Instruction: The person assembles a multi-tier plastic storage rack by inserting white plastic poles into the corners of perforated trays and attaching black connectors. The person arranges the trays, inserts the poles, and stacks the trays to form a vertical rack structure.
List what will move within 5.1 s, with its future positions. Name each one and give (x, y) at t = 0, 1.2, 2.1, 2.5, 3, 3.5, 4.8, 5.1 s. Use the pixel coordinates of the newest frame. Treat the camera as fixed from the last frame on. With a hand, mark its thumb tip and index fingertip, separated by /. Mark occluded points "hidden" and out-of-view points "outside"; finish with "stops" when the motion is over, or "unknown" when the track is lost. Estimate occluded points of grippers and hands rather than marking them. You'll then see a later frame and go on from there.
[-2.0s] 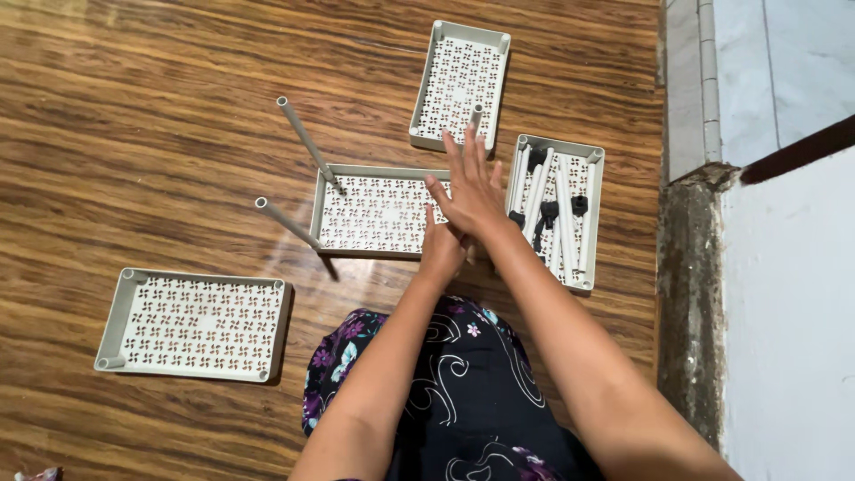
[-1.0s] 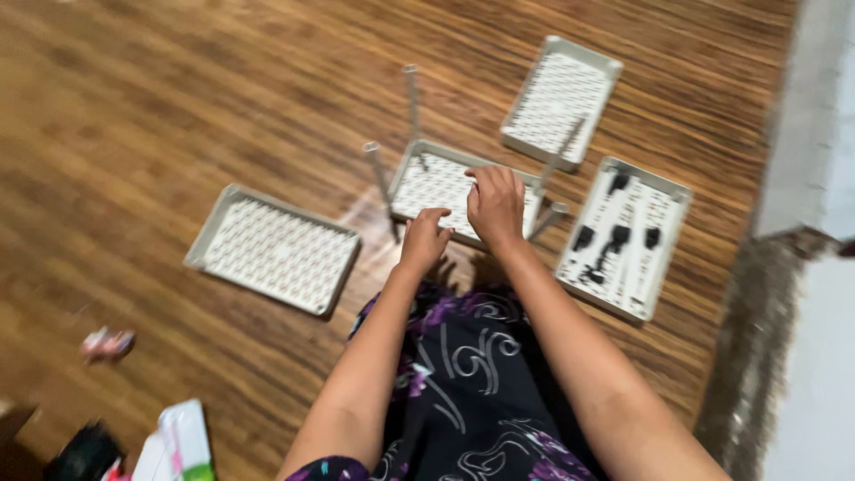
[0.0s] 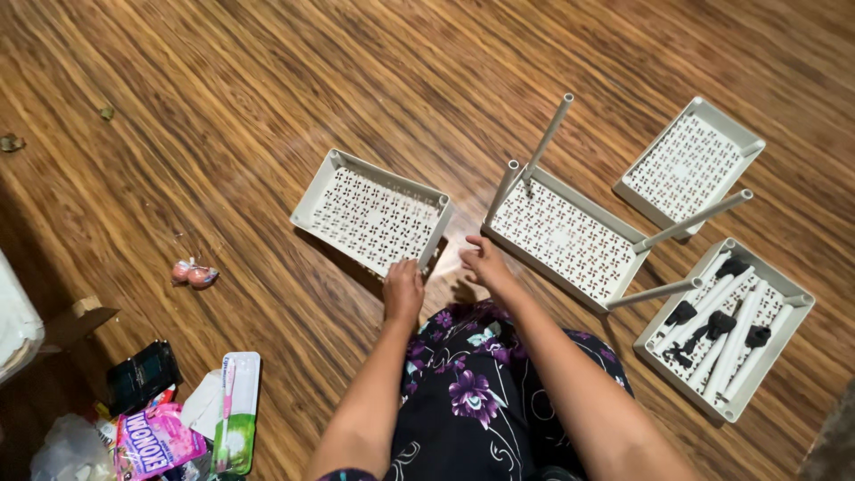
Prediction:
perforated tray with four upright poles: (561, 238) (561, 238) (561, 238) (561, 238) (561, 238) (570, 252) (522, 327) (515, 332)
perforated plastic tray: (373, 216) (620, 206) (694, 161) (648, 177) (641, 183) (664, 193) (848, 270) (752, 251)
left hand: (415, 273)/(417, 264) (620, 145)/(594, 57) (546, 120)/(550, 120) (515, 139)/(528, 128) (486, 139)/(504, 143) (510, 210)/(515, 204) outside outside
right hand: (460, 251)/(466, 239) (668, 282)/(615, 304) (819, 243)/outside outside/(816, 215) (759, 209)/(737, 210) (748, 229)/(731, 229) (711, 320)/(665, 311) (652, 335)/(635, 340)

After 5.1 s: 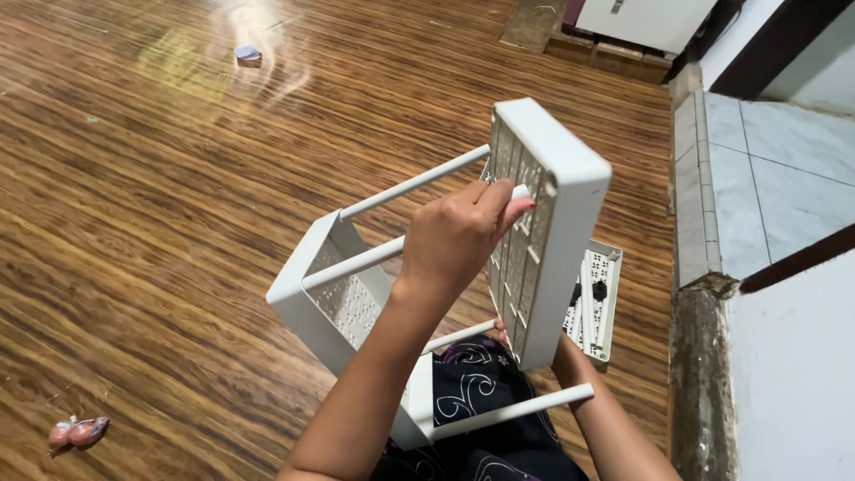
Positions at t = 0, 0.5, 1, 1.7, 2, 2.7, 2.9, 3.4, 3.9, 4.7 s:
perforated tray with four upright poles: (347, 307) (350, 304) (357, 303) (414, 277) (421, 276) (406, 283) (418, 290) stops
perforated plastic tray: (541, 227) (542, 234) (542, 238) (491, 185) (439, 200) (437, 225) (438, 233) (434, 231) (438, 238) (416, 225)
left hand: (531, 205)/(505, 196) (538, 213)/(507, 209) (530, 218)/(500, 210) (424, 201)/(413, 200) (349, 238)/(362, 240) (337, 275)/(351, 272) (330, 273)/(347, 267) (346, 257)/(358, 266) (361, 206)/(300, 184) (439, 263)/(446, 242)
right hand: (507, 312)/(500, 322) (507, 317)/(500, 326) (515, 313)/(507, 328) (559, 228)/(568, 220) (532, 198)/(541, 187) (515, 213)/(526, 204) (515, 216)/(524, 206) (517, 218)/(524, 205) (515, 217)/(522, 211) (495, 284)/(496, 258)

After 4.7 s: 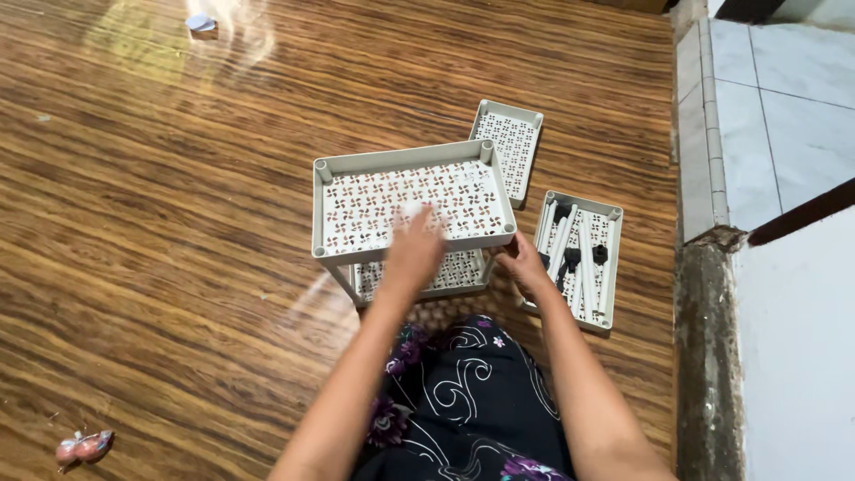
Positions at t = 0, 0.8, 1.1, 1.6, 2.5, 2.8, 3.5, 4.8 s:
perforated tray with four upright poles: (448, 274) (448, 274) (448, 274) (452, 275) (419, 267) (392, 265) (399, 266) (409, 273)
perforated plastic tray: (409, 203) (410, 203) (414, 204) (416, 200) (409, 167) (409, 167) (388, 193) (374, 193)
left hand: (436, 242)/(442, 220) (461, 243)/(469, 240) (461, 245)/(471, 239) (449, 245)/(463, 244) (442, 179)/(431, 147) (478, 190)/(444, 148) (333, 239)/(335, 226) (419, 223)/(408, 205)
right hand: (497, 257)/(497, 230) (513, 259)/(498, 243) (546, 123)/(583, 87) (503, 193)/(490, 210) (436, 272)/(435, 257) (456, 272)/(454, 253) (495, 235)/(499, 213) (392, 173)/(424, 109)

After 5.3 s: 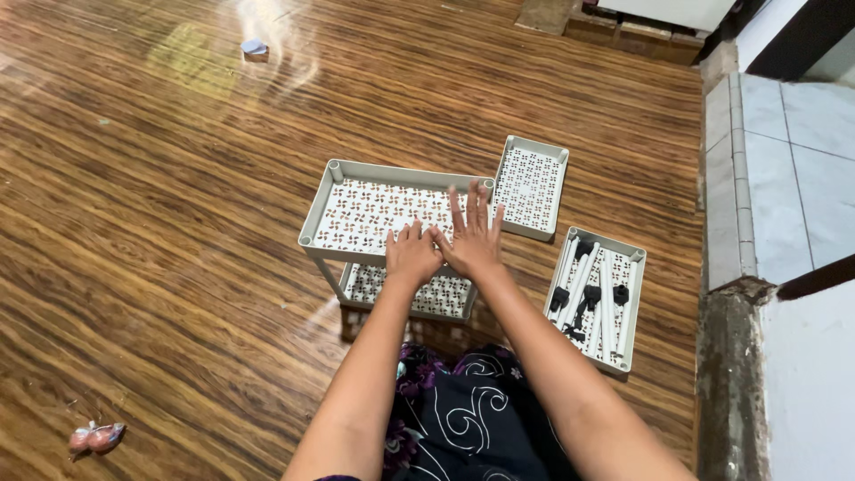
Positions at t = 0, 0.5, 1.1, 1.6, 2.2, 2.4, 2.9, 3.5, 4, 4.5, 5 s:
perforated tray with four upright poles: (425, 294) (425, 294) (416, 295) (440, 288) (436, 298) (441, 289) (440, 304) (424, 311) (435, 321) (395, 251) (360, 251)
perforated plastic tray: (398, 215) (397, 217) (397, 217) (434, 194) (431, 201) (415, 229) (415, 239) (411, 225) (412, 227) (475, 193) (490, 240)
left hand: (438, 246)/(430, 228) (438, 248)/(429, 230) (429, 243)/(429, 229) (409, 237)/(379, 212) (411, 236)/(387, 206) (453, 240)/(436, 222) (456, 252)/(448, 238) (417, 244)/(403, 229) (386, 234)/(372, 202) (446, 222)/(425, 200) (510, 269)/(492, 232)
right hand: (428, 227)/(450, 183) (435, 202)/(464, 159) (481, 234)/(513, 213) (526, 158)/(597, 140) (472, 221)/(472, 227) (392, 305)/(378, 315) (495, 218)/(528, 198) (458, 249)/(521, 231) (489, 222)/(489, 223) (526, 239)/(522, 243) (483, 283)/(461, 292)

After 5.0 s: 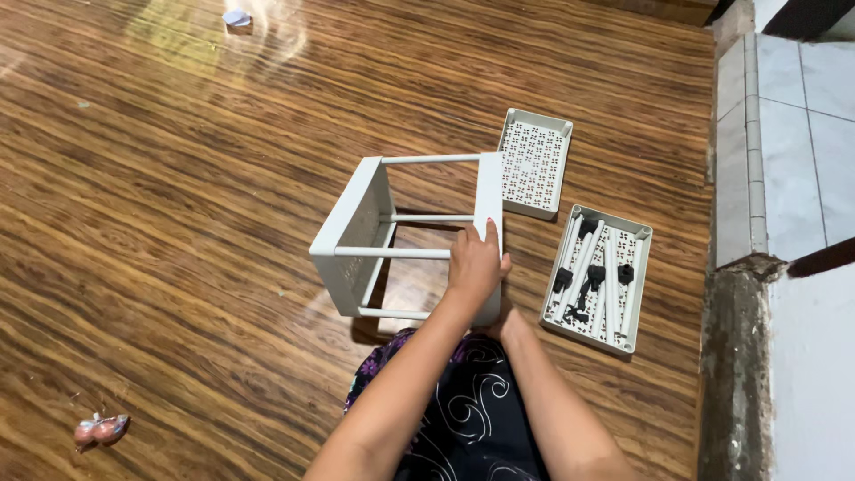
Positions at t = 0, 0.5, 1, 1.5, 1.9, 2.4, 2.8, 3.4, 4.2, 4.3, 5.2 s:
perforated tray with four upright poles: (355, 240) (470, 272) (368, 209) (418, 231) (413, 225) (442, 250) stops
perforated plastic tray: (489, 227) (437, 178) (483, 194) (373, 151) (368, 144) (431, 181) (433, 168) stops
perforated plastic tray: (597, 279) (597, 279) (597, 279) (597, 279) (592, 275) (587, 275) (567, 209) (527, 218) (552, 263) (560, 274) (546, 287)
perforated plastic tray: (530, 163) (530, 163) (530, 163) (530, 163) (530, 163) (530, 163) (530, 163) (530, 163) (601, 307) (605, 314) (596, 309)
left hand: (510, 258)/(490, 220) (393, 254)/(374, 227) (434, 219)/(444, 184) (311, 222)/(290, 197) (346, 228)/(322, 202) (346, 221)/(333, 187) (536, 222)/(505, 204) (463, 244)/(479, 224) (491, 296)/(497, 261) (498, 305)/(504, 271) (495, 320)/(495, 287)
right hand: (482, 271)/(460, 280) (483, 214)/(490, 181) (480, 256)/(482, 246) (535, 224)/(535, 216) (617, 340)/(635, 337) (593, 341)/(589, 332) (583, 302)/(573, 300) (553, 215)/(540, 213) (594, 391)/(588, 372) (604, 387)/(601, 372) (584, 302)/(585, 296)

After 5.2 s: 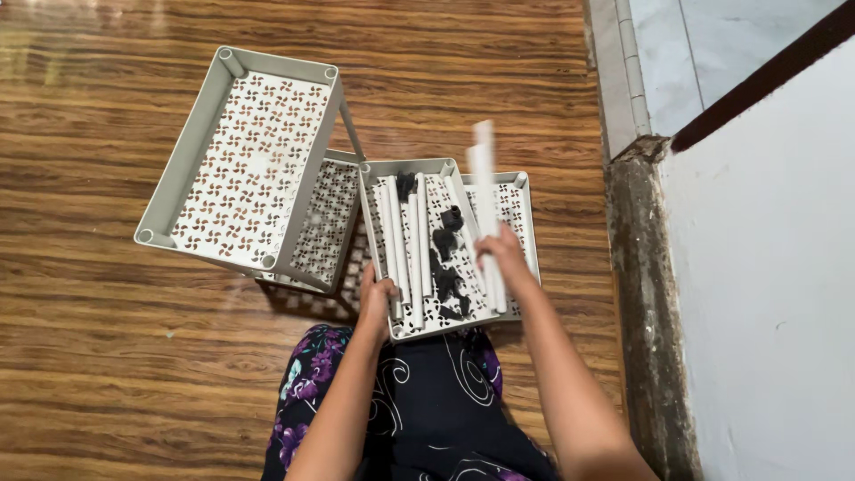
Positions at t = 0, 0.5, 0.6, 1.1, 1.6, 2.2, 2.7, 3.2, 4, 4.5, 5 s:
perforated plastic tray: (430, 247) (417, 238) (417, 239) (412, 275) (390, 267) (180, 303) (84, 318) (68, 357) (61, 349) (32, 362) (48, 342)
bunch of white plastic poles: (488, 216) (508, 258) (507, 257) (297, 154) (94, 257) stops
bunch of white plastic poles: (407, 246) (407, 246) (407, 246) (407, 246) (407, 246) (254, 194) (260, 202) (302, 144) (245, 195) stops
bunch of black caster wheels: (446, 240) (446, 240) (446, 240) (446, 240) (446, 240) (446, 240) (446, 240) (446, 240) outside outside outside
single white plastic pole: (462, 220) (462, 220) (462, 220) (462, 220) (462, 220) (462, 220) (462, 220) (462, 220) (462, 220) (462, 220) (177, 210)
left hand: (394, 292)/(389, 254) (378, 285)/(368, 246) (379, 286)/(367, 247) (377, 302)/(378, 270) (364, 316)/(346, 279) (261, 338)/(204, 308) (162, 343)/(112, 330) (124, 408)/(81, 373) (154, 383)/(96, 364) (114, 407)/(58, 381) (166, 366)/(101, 359)
right hand: (478, 243)/(481, 235) (501, 274)/(518, 262) (501, 272)/(518, 256) (335, 175)/(337, 150) (245, 195)/(269, 149) (247, 306)/(242, 225) (224, 258)/(212, 252) (277, 168)/(283, 153) (118, 241)/(92, 222) (192, 200)/(206, 175) (134, 254)/(161, 228)

